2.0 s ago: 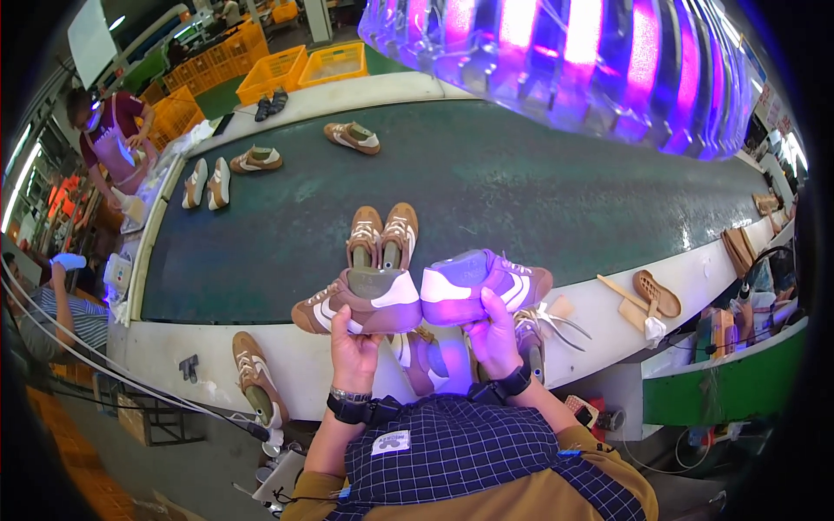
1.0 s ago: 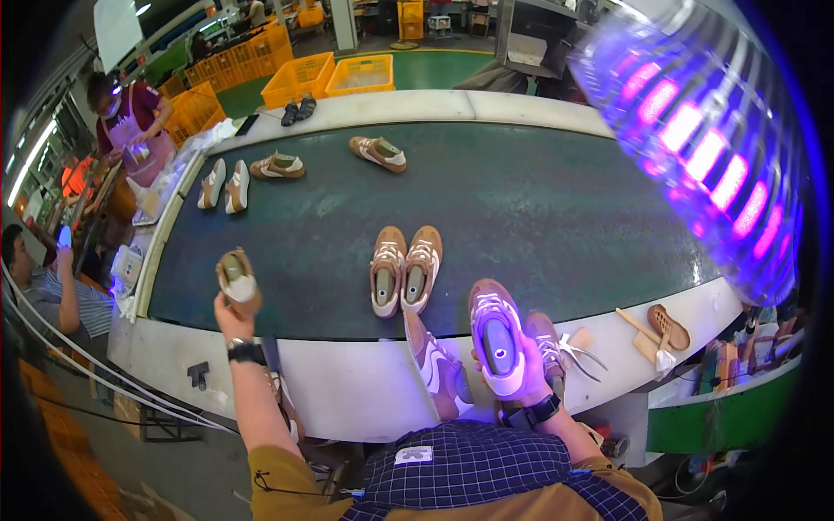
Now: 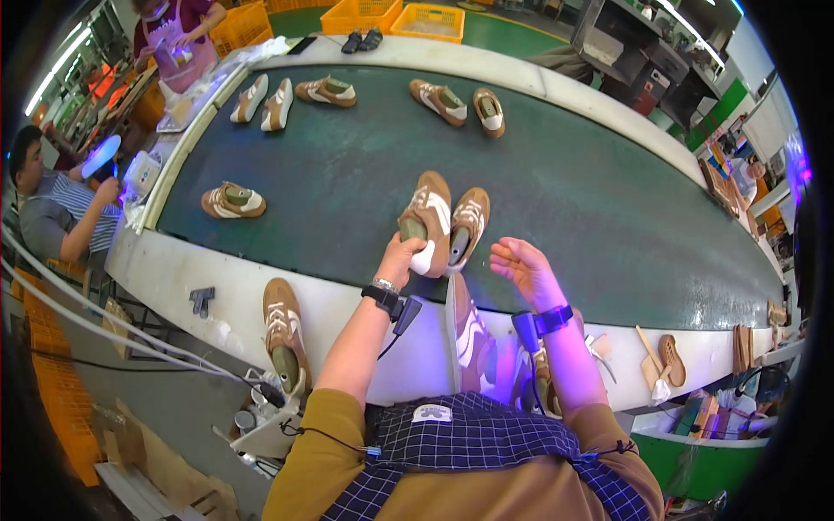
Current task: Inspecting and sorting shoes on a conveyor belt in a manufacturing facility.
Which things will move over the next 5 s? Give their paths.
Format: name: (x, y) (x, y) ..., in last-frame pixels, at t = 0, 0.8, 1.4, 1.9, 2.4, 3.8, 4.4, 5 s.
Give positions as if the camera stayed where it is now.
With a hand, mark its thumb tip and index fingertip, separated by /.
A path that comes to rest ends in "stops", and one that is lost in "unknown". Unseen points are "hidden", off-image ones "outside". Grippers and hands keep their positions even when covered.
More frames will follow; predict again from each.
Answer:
brown sneaker with white stripes: (427, 224) (545, 355) (530, 360) (598, 362) (610, 333) (597, 329) (593, 328) (604, 334)
brown sneaker with white stripes: (285, 336) (278, 334) (367, 320) (534, 324) (482, 285) (464, 291) stops
left hand: (424, 244)/(418, 231) (282, 327)/(250, 320) (357, 363)/(350, 308) (506, 357)/(515, 302) (464, 293)/(472, 268) (453, 294)/(453, 276) (457, 296)/(458, 280) (466, 307)/(458, 279)
right hand: (513, 245)/(500, 242) (575, 348)/(531, 333) (543, 343)/(504, 324) (583, 358)/(554, 323) (601, 327)/(588, 295) (587, 321)/(577, 308) (583, 322)/(572, 308) (585, 333)/(580, 318)

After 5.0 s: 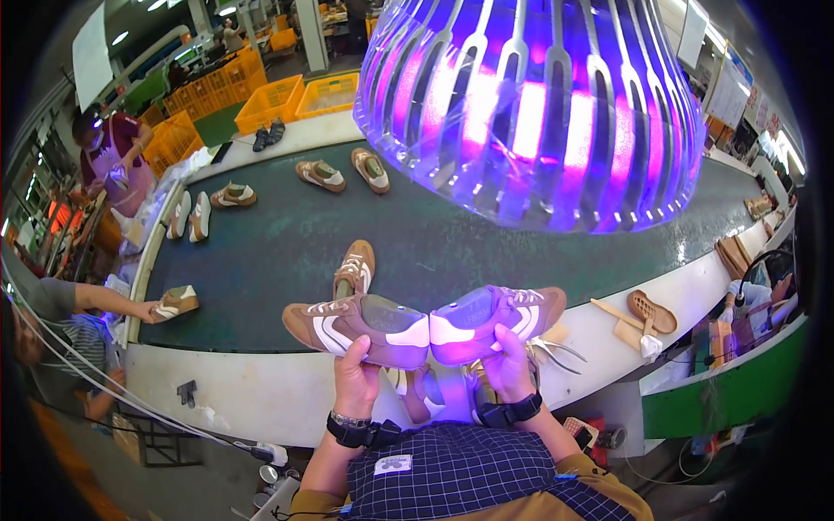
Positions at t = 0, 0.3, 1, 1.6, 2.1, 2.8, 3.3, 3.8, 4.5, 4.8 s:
brown sneaker with white stripes: (495, 323) (495, 324) (541, 332) (580, 352) (571, 350) stops
brown sneaker with white stripes: (358, 330) (356, 333) (320, 393) (319, 389) (319, 389) (319, 389) (317, 392) (330, 378) (375, 359) (354, 347)
brown sneaker with white stripes: (417, 392) (417, 392) (417, 392) (412, 370) (401, 372) (408, 369) (401, 390) stops
brown sneaker with white stripes: (481, 371) (481, 371) (481, 371) (481, 371) (481, 371) (480, 367) (502, 334) (447, 344) (471, 339) (476, 328)
left hand: (364, 340)/(358, 319) (362, 343)/(355, 321) (306, 384)/(291, 372) (402, 371)/(398, 362) (371, 376)/(376, 367) (388, 373)/(393, 363) (317, 373)/(288, 363) (326, 395)/(332, 370) (352, 354)/(368, 337) (330, 349)/(341, 333)
right hand: (500, 328)/(492, 317) (500, 333)/(494, 320) (569, 320)/(536, 313) (601, 343)/(571, 332) (578, 348)/(568, 346) (478, 400)/(502, 378) (527, 377)/(504, 342) (480, 389)/(459, 339) (487, 340)/(470, 319) (482, 331)/(473, 315)

